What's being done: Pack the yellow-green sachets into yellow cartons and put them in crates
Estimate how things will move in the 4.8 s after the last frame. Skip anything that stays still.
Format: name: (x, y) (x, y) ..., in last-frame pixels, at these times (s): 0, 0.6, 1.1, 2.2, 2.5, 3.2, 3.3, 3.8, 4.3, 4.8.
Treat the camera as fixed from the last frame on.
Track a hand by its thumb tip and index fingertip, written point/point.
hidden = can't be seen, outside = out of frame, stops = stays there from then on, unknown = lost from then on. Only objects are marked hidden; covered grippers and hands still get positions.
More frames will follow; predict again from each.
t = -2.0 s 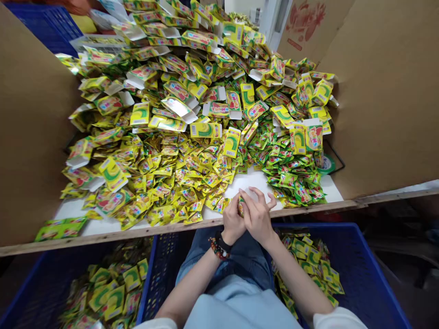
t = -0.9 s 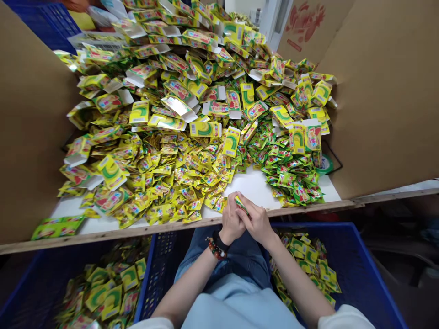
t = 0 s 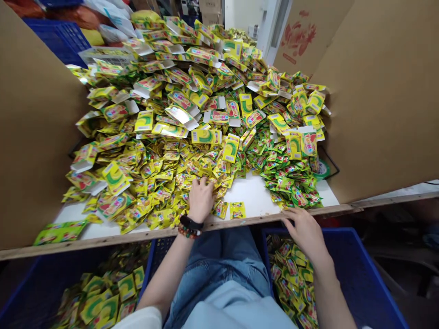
yellow carton: (231, 148) (231, 148) (231, 148) (230, 147) (237, 166) (245, 209) stops
bunch of yellow-green sachets: hidden hidden (238, 191) (252, 188) (270, 186) (255, 197) (255, 198) (247, 200) (246, 201) hidden
left hand: (218, 193)/(218, 188) (223, 186)/(224, 189) (243, 197)/(237, 192) (230, 151)/(224, 149) (230, 174)/(234, 167) (247, 219)/(246, 199) (247, 222)/(246, 201) (247, 223)/(245, 201) (248, 220)/(244, 200) (248, 217)/(239, 197)
right hand: (283, 214)/(277, 210) (260, 173)/(255, 175) (240, 191)/(241, 186) (252, 187)/(253, 183) (271, 185)/(274, 181) (253, 196)/(247, 188) (253, 199)/(247, 189) (251, 205)/(242, 202) (254, 206)/(240, 197) (251, 207)/(247, 194)

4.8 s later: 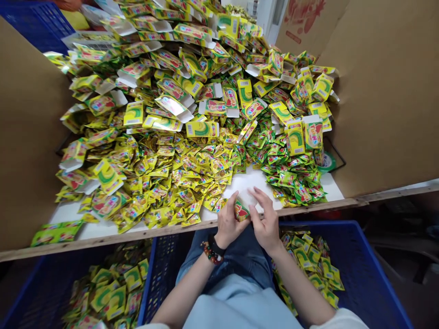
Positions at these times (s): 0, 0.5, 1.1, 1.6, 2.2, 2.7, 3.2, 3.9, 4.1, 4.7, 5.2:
yellow carton: (241, 209) (242, 209) (265, 225) hidden hidden hidden hidden hidden hidden hidden hidden
yellow carton: (202, 129) (202, 129) (202, 129) (202, 129) (202, 129) (200, 132) (223, 191) (232, 208) (231, 212) (232, 213) (236, 213)
bunch of yellow-green sachets: hidden hidden hidden hidden (243, 185) (255, 190) (253, 188) (238, 201) (233, 203) hidden hidden
left hand: (247, 215)/(238, 194) (246, 214)/(241, 194) (244, 213)/(241, 192) (217, 163)/(219, 166) (245, 191)/(243, 185) (198, 134)/(201, 126) (221, 204)/(229, 186) (235, 206)/(235, 197) (234, 208)/(233, 199) (238, 213)/(233, 198) (238, 217)/(234, 202)
right hand: (250, 205)/(246, 191) (242, 203)/(239, 195) (264, 218)/(256, 212) (263, 168)/(260, 173) (245, 184)/(243, 180) (256, 187)/(255, 182) (256, 188)/(256, 182) (240, 199)/(232, 191) (236, 205)/(229, 194) (237, 210)/(227, 202) (237, 207)/(231, 196)

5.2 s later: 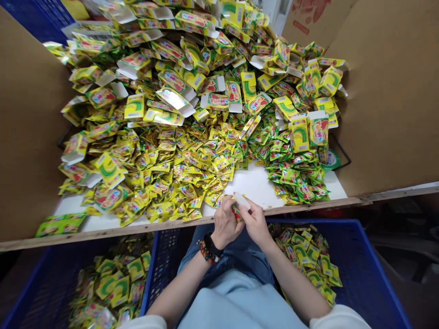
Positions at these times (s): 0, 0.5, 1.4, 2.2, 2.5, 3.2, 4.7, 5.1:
yellow carton: (164, 117) (164, 117) (164, 117) (164, 117) (164, 117) (233, 178) (240, 208) (238, 206)
bunch of yellow-green sachets: hidden hidden hidden (241, 194) (246, 193) (260, 175) hidden hidden
left hand: (239, 214)/(235, 199) (239, 213)/(235, 197) (216, 165)/(219, 168) (245, 197)/(240, 189) (236, 186)/(234, 187) (238, 185)/(231, 164) (244, 211)/(239, 193) (240, 209)/(237, 193)
right hand: (238, 204)/(232, 193) (237, 207)/(232, 196) (285, 183)/(282, 171) (241, 198)/(245, 180) (250, 192)/(250, 189) (261, 175)/(262, 171) (237, 204)/(234, 193) (233, 210)/(230, 192)

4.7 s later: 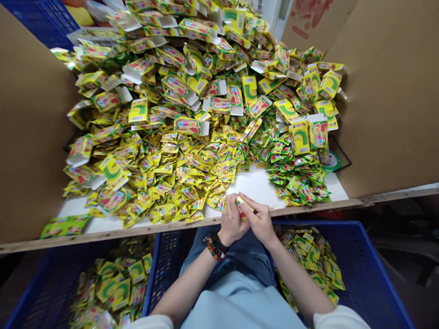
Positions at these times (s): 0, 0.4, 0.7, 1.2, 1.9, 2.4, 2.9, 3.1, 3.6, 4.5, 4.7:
yellow carton: (189, 125) (189, 125) (189, 125) (189, 125) (189, 125) (189, 125) (188, 128) (197, 130) (234, 195) (245, 213) (241, 208)
bunch of yellow-green sachets: hidden hidden hidden hidden (235, 183) (234, 188) (258, 188) (260, 184) (251, 188) (252, 200) (248, 197)
left hand: (246, 212)/(241, 195) (242, 210)/(239, 195) (239, 212)/(235, 198) (211, 152)/(217, 147) (233, 182)/(236, 184) (238, 193)/(234, 198) (196, 139)/(198, 123) (197, 138)/(199, 126) (235, 200)/(234, 182) (249, 218)/(247, 202) (249, 213)/(242, 197)
right hand: (240, 205)/(236, 194) (236, 211)/(232, 193) (272, 220)/(268, 216) (223, 177)/(216, 172) (240, 188)/(238, 184) (236, 196)/(238, 188) (259, 186)/(260, 182) (262, 183)/(260, 176) (258, 185)/(248, 185) (257, 203)/(249, 196) (247, 197)/(241, 195)

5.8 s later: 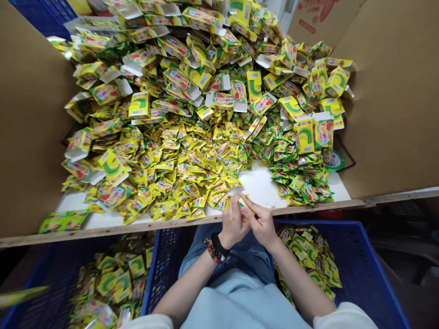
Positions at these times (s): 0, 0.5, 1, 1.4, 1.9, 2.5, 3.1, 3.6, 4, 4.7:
yellow carton: (114, 167) (114, 167) (114, 167) (114, 167) (171, 180) (235, 194) (241, 200) (239, 207) stops
bunch of yellow-green sachets: hidden hidden (231, 173) (235, 184) (262, 186) (249, 181) (244, 192) hidden hidden hidden
left hand: (246, 212)/(243, 196) (211, 201)/(208, 188) (226, 179)/(228, 180) (222, 185)/(234, 174) unknown
right hand: (243, 209)/(238, 198) (285, 217)/(280, 211) (235, 171)/(229, 170) (236, 182)/(231, 180) (261, 180)/(261, 180) (254, 182)/(249, 181) (246, 192)/(237, 185) (243, 202)/(239, 189) (236, 209)/(231, 197) (238, 211)/(236, 193)

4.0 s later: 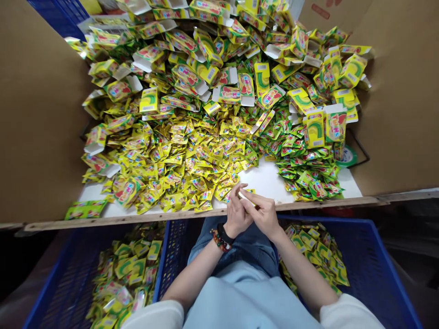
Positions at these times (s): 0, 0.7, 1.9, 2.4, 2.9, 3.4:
yellow carton: (126, 190) (126, 190) (126, 190) (126, 190) (118, 195) (171, 169)
left hand: (253, 205)/(243, 188) (253, 206)/(245, 189) (216, 197)/(207, 185) (219, 191)/(202, 178) (140, 191)/(115, 187) (178, 171)/(162, 147)
right hand: (242, 202)/(238, 191) (245, 204)/(242, 187) (261, 178)/(257, 173) (239, 187)/(226, 174) (191, 211)/(180, 204) (187, 201)/(177, 200)

